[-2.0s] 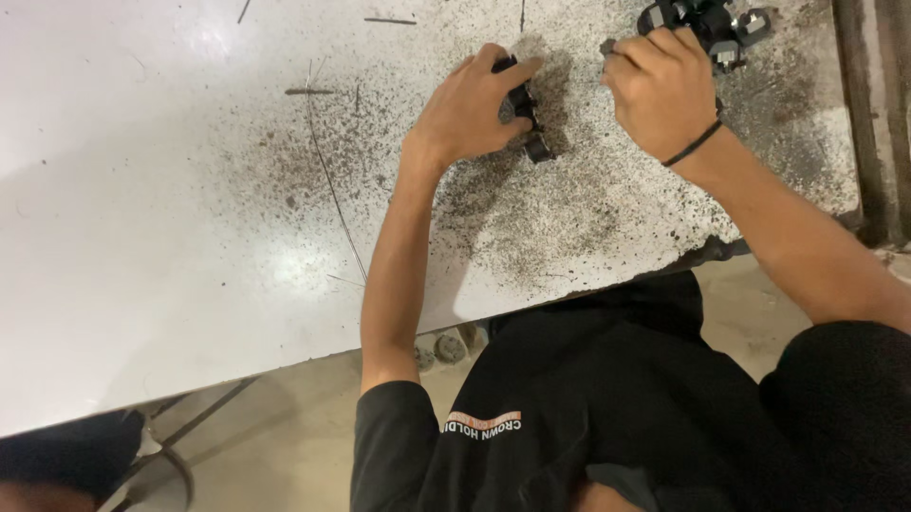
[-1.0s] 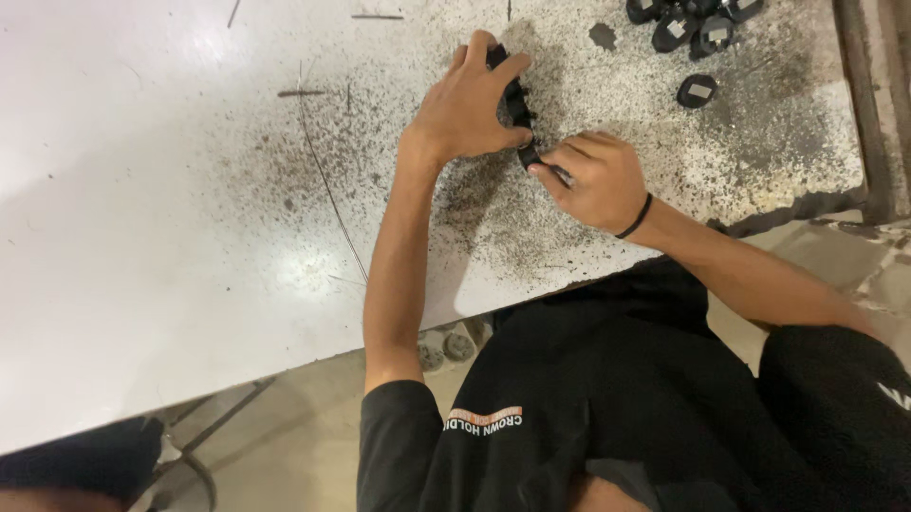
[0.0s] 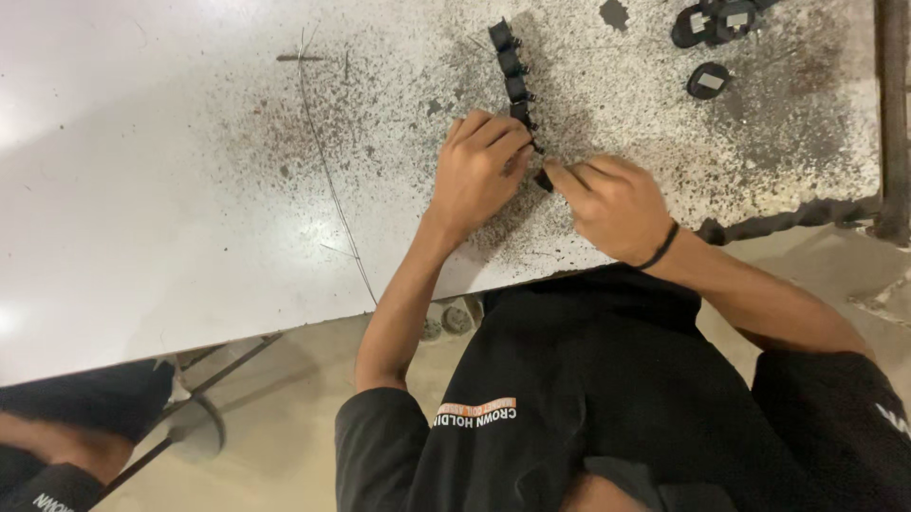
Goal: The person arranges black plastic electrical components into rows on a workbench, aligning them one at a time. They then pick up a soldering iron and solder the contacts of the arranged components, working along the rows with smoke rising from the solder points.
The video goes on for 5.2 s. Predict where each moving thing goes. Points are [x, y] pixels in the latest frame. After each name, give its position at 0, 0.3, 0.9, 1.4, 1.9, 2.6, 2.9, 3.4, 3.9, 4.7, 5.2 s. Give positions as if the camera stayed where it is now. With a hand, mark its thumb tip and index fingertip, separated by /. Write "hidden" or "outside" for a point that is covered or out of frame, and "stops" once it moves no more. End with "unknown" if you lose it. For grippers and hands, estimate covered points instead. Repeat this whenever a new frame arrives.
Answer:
black plastic coil component: hidden hidden hidden [597, 70] [560, 233] [550, 219] [545, 212] stops
black plastic coil component: hidden hidden hidden hidden hidden [615, 117] outside hidden hidden hidden hidden
black plastic coil component: hidden hidden hidden hidden hidden hidden hidden hidden hidden [611, 21] [554, 37]
left hand: [524, 154]/[524, 142] [525, 147]/[527, 136] [531, 179]/[531, 166] [538, 206]/[535, 189] [529, 206]/[533, 192] [539, 222]/[540, 205] [489, 7]/outside [512, 8]/outside outside [557, 22]/outside [558, 69]/outside
right hand: [574, 186]/[559, 165] [627, 78]/[615, 67] [553, 211]/[558, 204] [616, 69]/[602, 66] [566, 240]/[574, 231] [610, 133]/[625, 98] [531, 6]/[536, 3] outside outside [628, 5]/[624, 23] outside

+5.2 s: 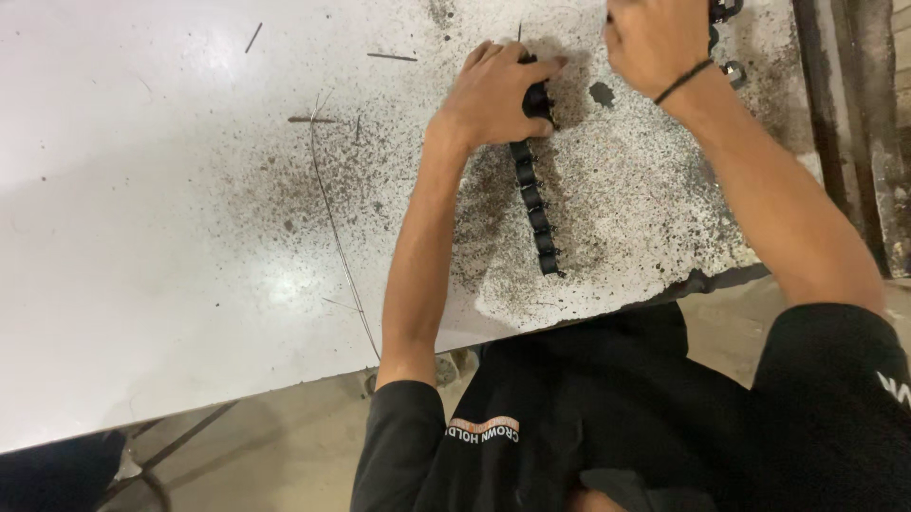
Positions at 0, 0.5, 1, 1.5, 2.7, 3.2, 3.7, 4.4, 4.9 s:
left hand: [541, 132]/[557, 64] [539, 131]/[554, 72] [550, 153]/[565, 58] [548, 150]/[559, 57] [554, 167]/[570, 47] [550, 170]/[569, 49] [557, 163]/[568, 46] [560, 154]/[570, 37] [552, 165]/[556, 50]
right hand: [609, 27]/[605, 11] [554, 155]/[564, 140] [644, 22]/[642, 17] [573, 155]/[581, 149] [619, 486]/[572, 435] outside outside [602, 66]/[601, 23] [627, 155]/[613, 138]

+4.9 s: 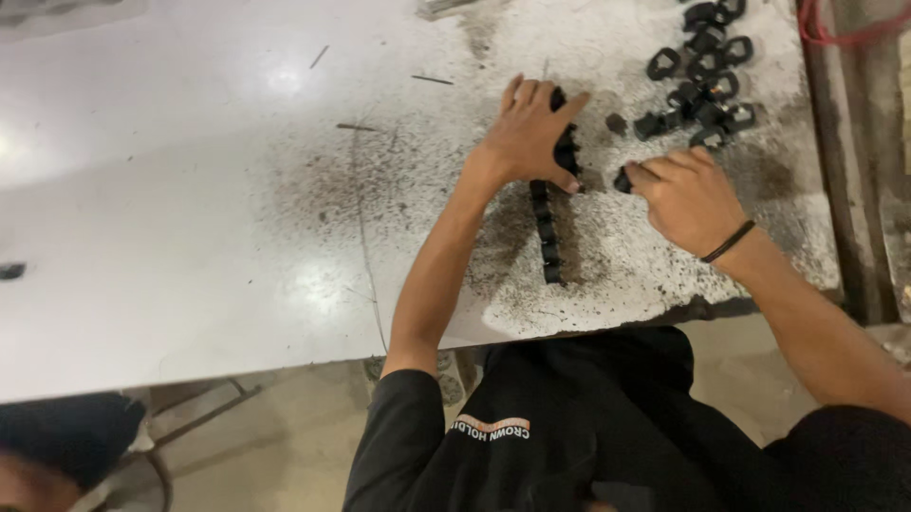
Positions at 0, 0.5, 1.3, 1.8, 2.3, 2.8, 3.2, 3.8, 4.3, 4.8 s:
black plastic coil component: [625, 179] [589, 212] stops
black plastic coil component: hidden hidden hidden hidden [624, 247] [593, 267] stops
black plastic coil component: hidden hidden hidden hidden hidden [704, 139] [567, 90] hidden hidden hidden
black plastic coil component: hidden hidden hidden hidden hidden hidden hidden [620, 124] [595, 115] [595, 115]
left hand: [573, 196]/[586, 93] [573, 200]/[589, 96] [577, 210]/[592, 93] [574, 231]/[573, 222] [584, 256]/[586, 244] [572, 246]/[572, 241] [539, 95]/[548, 79] [587, 96]/[596, 79] [588, 97]/[607, 83] [589, 124]/[607, 98]
right hand: [645, 193]/[632, 176] [613, 171]/[635, 141] [650, 144]/[639, 125] [587, 242]/[601, 240] [632, 254]/[639, 256] [711, 155]/[702, 138] [591, 93]/[589, 87] [645, 137]/[632, 113] [670, 93]/[674, 80] [600, 151]/[612, 153]

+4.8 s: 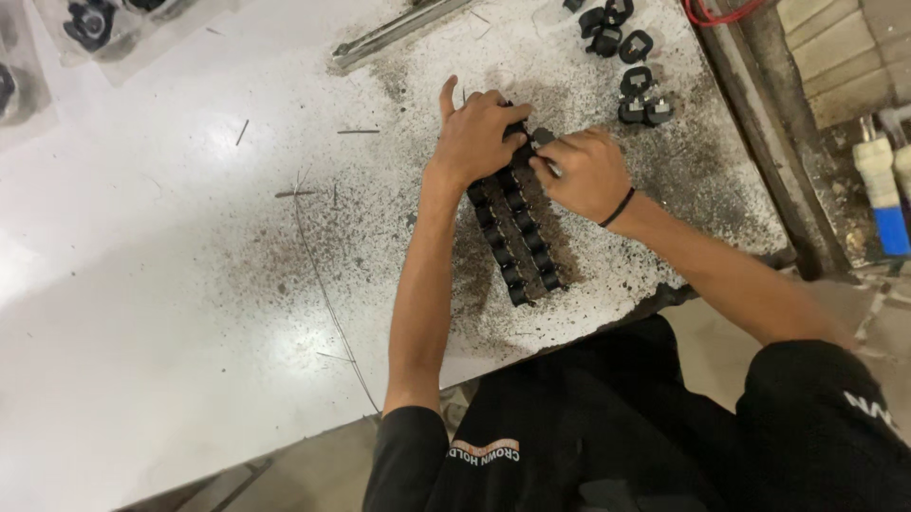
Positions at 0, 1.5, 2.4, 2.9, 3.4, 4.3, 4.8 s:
black plastic coil component: hidden [663, 110] [600, 233] [582, 234] [563, 235] stops
black plastic coil component: hidden hidden hidden hidden [623, 122] [574, 258] [577, 265]
left hand: [520, 139]/[530, 112] [544, 190]/[536, 105] [550, 223]/[545, 101] [607, 262]/[613, 118] outside outside outside
right hand: [536, 163]/[547, 163] [648, 122]/[649, 112] [597, 233]/[601, 230] [604, 47]/[612, 33] [631, 118]/[644, 108] [580, 247]/[593, 245] unknown

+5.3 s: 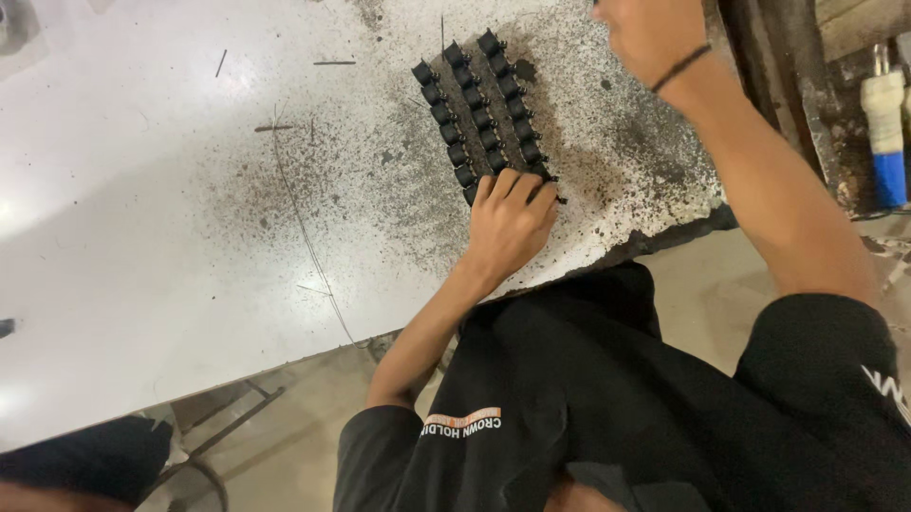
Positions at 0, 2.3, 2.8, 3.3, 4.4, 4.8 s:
black plastic coil component: hidden outside outside hidden [440, 40] [437, 55]
left hand: [552, 209]/[551, 193] [562, 218]/[564, 203] [563, 216]/[559, 202] [501, 157]/[491, 149] [419, 38]/[421, 17] [431, 46]/[429, 25]

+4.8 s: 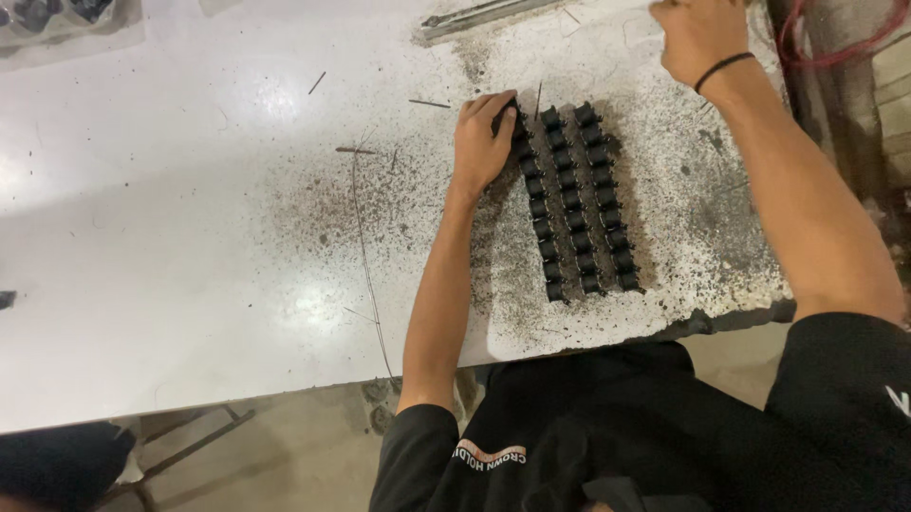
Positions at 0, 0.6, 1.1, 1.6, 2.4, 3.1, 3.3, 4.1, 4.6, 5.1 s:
soldering iron with blue and cream handle: outside outside outside outside outside outside outside outside [718, 291] [805, 356]
black plastic coil component: [618, 46] [556, 81] [540, 96] [539, 94] [537, 90] [537, 90] [537, 90] [537, 90] hidden hidden
left hand: [514, 107]/[515, 88] [521, 97]/[519, 71] [521, 97]/[519, 72] [508, 92]/[507, 67] [350, 192]/[341, 190] [374, 132]/[371, 129] [378, 126]/[373, 123] [453, 256]/[460, 256] [697, 320]/[708, 316] [596, 320]/[606, 311]
right hand: [661, 27]/[647, 7] [542, 92]/[563, 76] [540, 83]/[549, 84] [537, 95]/[547, 80] [712, 271]/[723, 252] [906, 238]/outside [880, 240]/outside [849, 373]/[887, 395] [650, 395]/[645, 401] [869, 401]/[849, 377]

